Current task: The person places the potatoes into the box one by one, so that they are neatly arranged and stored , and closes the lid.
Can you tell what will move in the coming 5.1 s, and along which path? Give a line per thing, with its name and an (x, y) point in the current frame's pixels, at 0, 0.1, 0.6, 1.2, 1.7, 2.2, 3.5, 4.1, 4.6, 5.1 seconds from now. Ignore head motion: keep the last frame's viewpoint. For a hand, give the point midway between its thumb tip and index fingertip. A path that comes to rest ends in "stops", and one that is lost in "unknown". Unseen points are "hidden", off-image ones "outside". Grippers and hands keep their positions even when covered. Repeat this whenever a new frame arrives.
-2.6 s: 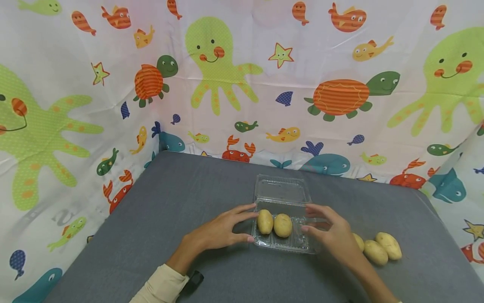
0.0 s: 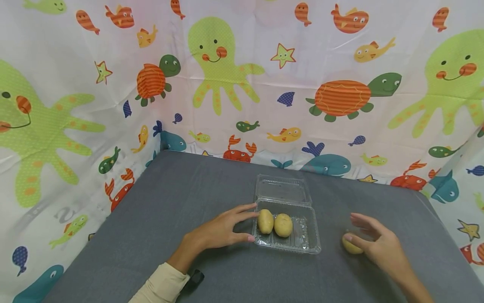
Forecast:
small round potato: (352, 244) (352, 244) (352, 244) (352, 244) (352, 244) (353, 243) (350, 236) (343, 228) (338, 224) (334, 222)
right hand: (345, 221) (345, 222) (345, 227) (346, 232) (348, 239) (348, 242) (343, 233) (337, 225) (332, 221) (329, 219)

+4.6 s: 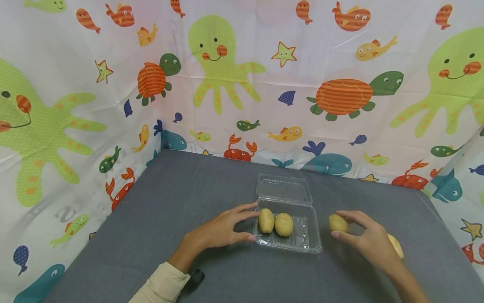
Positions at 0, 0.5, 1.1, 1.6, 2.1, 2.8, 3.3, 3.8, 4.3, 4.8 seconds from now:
small round potato: (339, 224) (335, 222) (330, 220) (325, 217) (321, 217) (315, 219) (310, 220) (305, 221) stops
right hand: (333, 221) (330, 218) (326, 216) (321, 215) (317, 215) (312, 215) (306, 217) (302, 219) (300, 220) (299, 221)

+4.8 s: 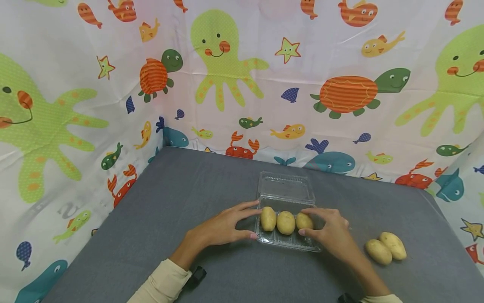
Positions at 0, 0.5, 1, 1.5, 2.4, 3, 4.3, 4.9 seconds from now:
right hand: (301, 220) (301, 221) (301, 222) (301, 221) (312, 217) (328, 214) (371, 218) (380, 222)

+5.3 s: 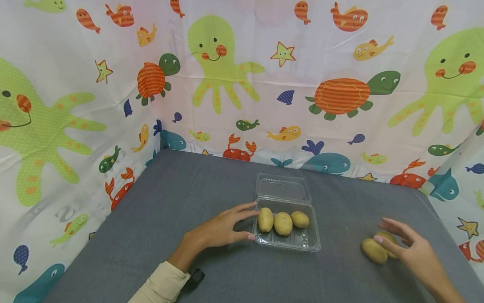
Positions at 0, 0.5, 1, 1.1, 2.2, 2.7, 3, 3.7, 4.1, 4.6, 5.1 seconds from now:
long pale potato: (388, 243) (388, 243) (388, 243) (388, 243) (391, 244) (395, 247) (398, 250) (402, 255) (403, 256) (403, 255) (404, 250)
right hand: (379, 223) (379, 226) (382, 229) (382, 230) (388, 235) (391, 237) (393, 239) (392, 250) (394, 253) (396, 252) (398, 247)

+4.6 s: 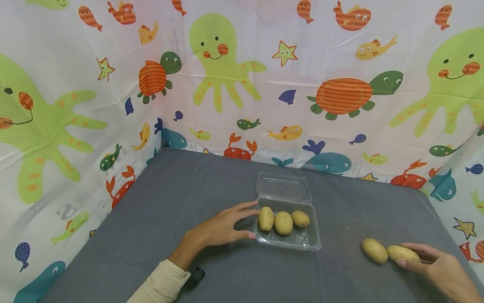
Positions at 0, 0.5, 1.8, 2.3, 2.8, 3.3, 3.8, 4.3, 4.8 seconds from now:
long pale potato: (403, 255) (404, 251) (381, 235) (369, 230) (354, 227) (340, 225) (326, 223) (313, 225) (302, 226)
right hand: (396, 252) (397, 247) (377, 230) (364, 225) (350, 224) (336, 222) (323, 221) (310, 222) (300, 224)

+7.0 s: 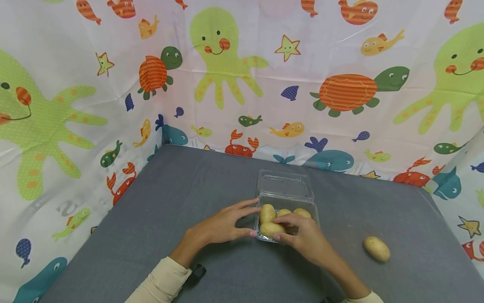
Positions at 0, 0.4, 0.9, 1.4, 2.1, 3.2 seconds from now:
right hand: (274, 230) (274, 228) (275, 229) (279, 228) (299, 223) (327, 220)

